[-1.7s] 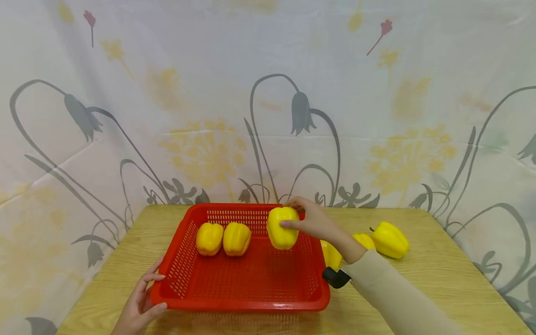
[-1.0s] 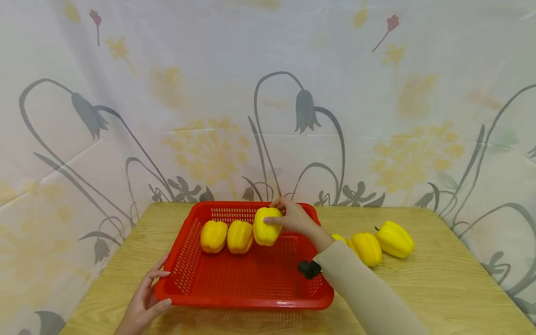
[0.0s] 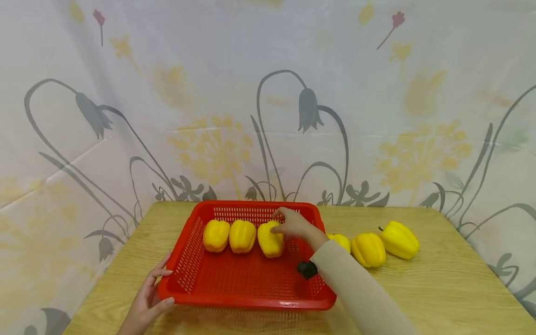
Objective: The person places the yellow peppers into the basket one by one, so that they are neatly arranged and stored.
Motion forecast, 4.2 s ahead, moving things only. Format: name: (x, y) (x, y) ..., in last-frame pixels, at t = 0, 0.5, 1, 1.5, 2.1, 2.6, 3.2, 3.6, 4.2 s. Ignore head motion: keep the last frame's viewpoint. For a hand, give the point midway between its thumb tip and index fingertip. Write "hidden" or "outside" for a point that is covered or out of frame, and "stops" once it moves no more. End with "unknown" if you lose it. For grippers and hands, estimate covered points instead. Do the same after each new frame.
right hand: (274, 224) (281, 211) (291, 210) (309, 220) (326, 234) (337, 239) (333, 257) (334, 257) (340, 247)

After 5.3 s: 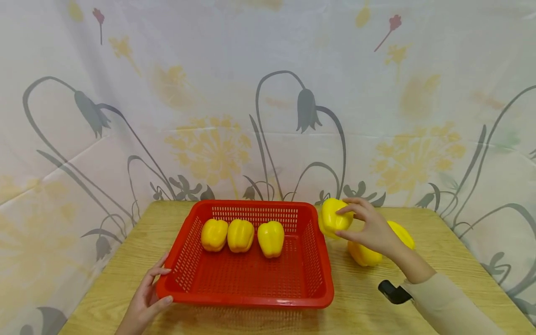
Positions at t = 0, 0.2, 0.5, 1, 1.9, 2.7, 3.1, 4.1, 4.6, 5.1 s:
yellow bell pepper: (336, 218) (330, 216) (319, 215) (301, 212) (266, 217) (235, 237) (221, 253) (207, 268) stops
right hand: (338, 224) (333, 222) (323, 220) (305, 218) (269, 223) (237, 242) (225, 258) (213, 267) (211, 261) (211, 244)

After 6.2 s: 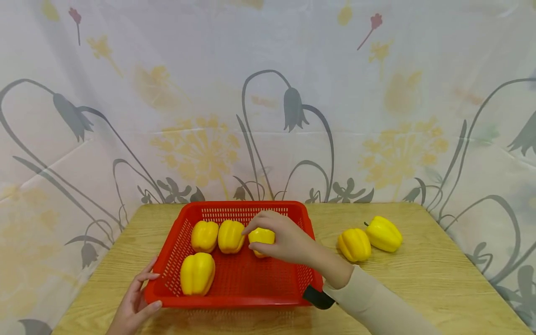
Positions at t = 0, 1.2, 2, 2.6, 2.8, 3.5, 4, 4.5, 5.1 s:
darker yellow bell pepper: (354, 245) (354, 245) (354, 245) (353, 244) (354, 243) (346, 248) (345, 245) (340, 230) (316, 227)
right hand: (250, 241) (301, 252) (328, 250) (347, 248) (349, 250) (342, 251) (340, 247) (334, 234) (310, 231)

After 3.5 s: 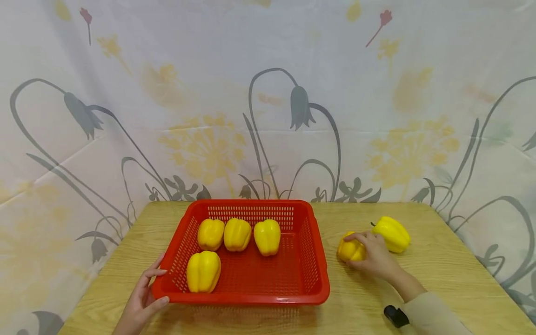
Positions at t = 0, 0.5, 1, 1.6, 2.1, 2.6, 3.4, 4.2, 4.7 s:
darker yellow bell pepper: (353, 248) (351, 245) (347, 230) (322, 226) (292, 229) (262, 234) (241, 265) (233, 269) (233, 270)
right hand: (348, 251) (346, 247) (340, 234) (316, 231) (286, 233) (258, 238) (237, 268) (234, 259) (245, 241)

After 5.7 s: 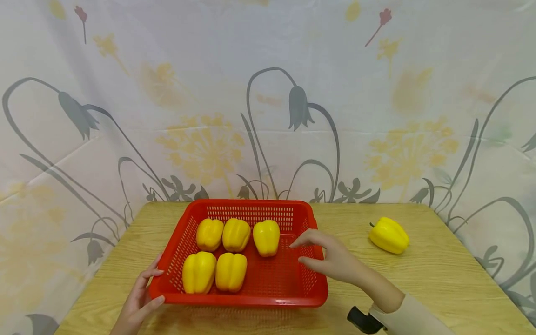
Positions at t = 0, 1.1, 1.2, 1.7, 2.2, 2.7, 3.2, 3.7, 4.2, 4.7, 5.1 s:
yellow bell pepper with green stem: (389, 234) (389, 234) (389, 234) (389, 234) (388, 235) (377, 234) (372, 235) (368, 238) (366, 238) (361, 230) (353, 224)
right hand: (297, 253) (350, 255) (355, 253) (376, 248) (394, 237) (389, 239) (379, 231) (374, 236) (372, 235) (369, 226) (362, 219)

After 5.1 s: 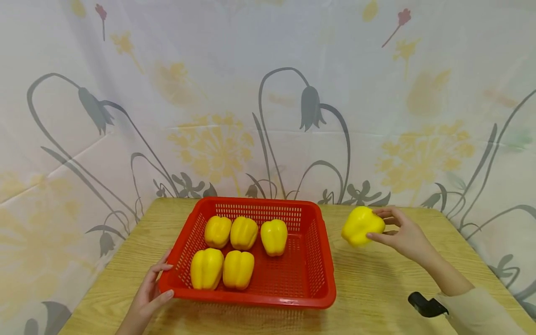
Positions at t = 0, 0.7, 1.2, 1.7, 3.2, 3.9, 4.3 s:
yellow bell pepper with green stem: (363, 226) (331, 223) (314, 226) (293, 236) (270, 270) stops
right hand: (371, 221) (339, 217) (318, 220) (295, 228) (271, 260) (268, 247) (273, 235)

